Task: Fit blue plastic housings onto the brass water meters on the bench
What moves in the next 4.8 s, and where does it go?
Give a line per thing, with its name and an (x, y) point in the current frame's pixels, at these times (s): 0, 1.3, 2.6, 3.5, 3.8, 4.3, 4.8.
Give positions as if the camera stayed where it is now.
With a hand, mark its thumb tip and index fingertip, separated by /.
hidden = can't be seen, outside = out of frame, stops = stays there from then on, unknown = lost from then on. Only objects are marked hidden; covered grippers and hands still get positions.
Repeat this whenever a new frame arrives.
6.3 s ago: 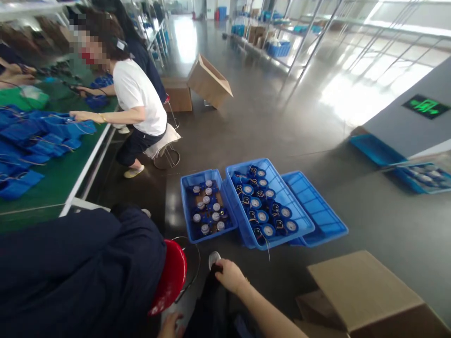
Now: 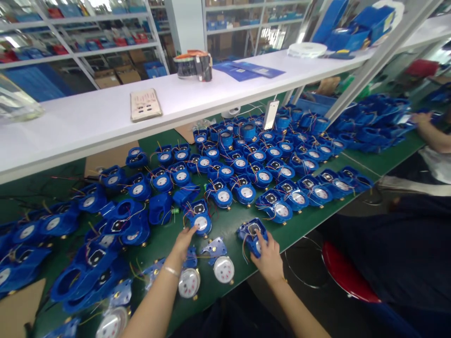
water meter in blue housing: (199, 221) (191, 228) (191, 228) (207, 211) stops
water meter in blue housing: (255, 238) (264, 227) stops
black component with red wires: hidden (212, 204) (215, 220) (215, 226) (214, 230) (180, 226) (181, 230)
small green connector with wires: (175, 210) (175, 210) (175, 210) (174, 210) (174, 217) (173, 228) (163, 224)
left hand: (197, 224)/(195, 226) (191, 227)/(189, 227) (190, 227)/(189, 226) (185, 217)/(184, 215) unknown
right hand: (255, 250)/(256, 229) (207, 225)/(204, 211) (224, 216)/(221, 222) (226, 229)/(228, 235) (226, 234)/(226, 240) (186, 228)/(185, 230) (181, 231)/(183, 233)

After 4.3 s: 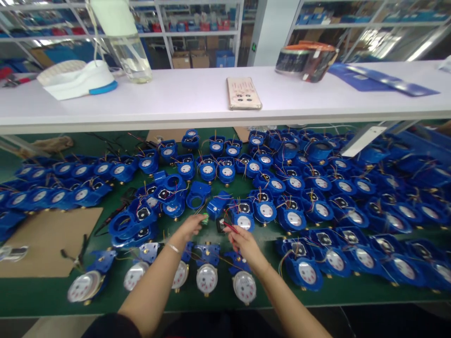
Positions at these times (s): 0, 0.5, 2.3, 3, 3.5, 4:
black component with red wires: (221, 225) (219, 228) (68, 7) (98, 81) (107, 86) (107, 86)
small green connector with wires: (204, 219) (204, 214) (114, 69) (129, 77) (142, 86) (142, 86)
right hand: (230, 232)/(224, 231) (224, 232)/(219, 232) outside/(46, 0) (81, 90)/(112, 82) (120, 111)/(108, 98) (219, 250)/(214, 239)

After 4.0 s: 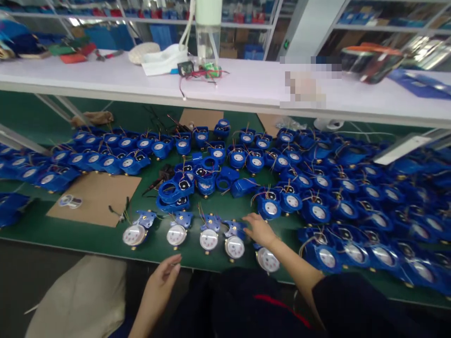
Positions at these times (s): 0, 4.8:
blue plastic housing with wires: (245, 187) (258, 234)
left hand: (180, 265)/(179, 258) (259, 278)/(252, 243)

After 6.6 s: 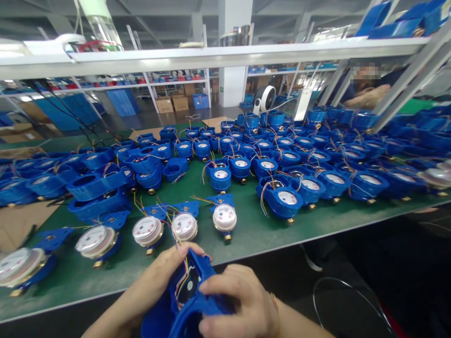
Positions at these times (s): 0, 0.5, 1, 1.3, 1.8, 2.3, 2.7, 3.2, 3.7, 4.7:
brass water meter with white dial: (225, 218) (225, 220) (233, 232) (234, 231) (233, 235) (235, 236) (238, 236) (238, 237) (237, 238) (233, 227)
blue plastic housing with wires: (189, 302) (185, 298) (190, 283) (183, 277) (198, 214) (211, 204) (214, 207) (219, 209) (225, 208) (231, 221)
left hand: (189, 243)/(204, 252) (167, 235)/(185, 242) (174, 219)/(189, 225) (165, 216)/(179, 222) (177, 176)/(189, 181) (199, 170)/(207, 176) (205, 172)/(211, 178) (210, 173)/(216, 178) (217, 175)/(222, 181) (240, 188)/(241, 196)
right hand: outside/(203, 331) (221, 233)/(217, 208) (222, 219)/(221, 213) (218, 220)/(216, 217) (217, 211)/(218, 212) (220, 209)/(222, 214) (219, 211)/(225, 216) (219, 211)/(225, 216) (220, 212)/(221, 210) (246, 214)/(242, 204)

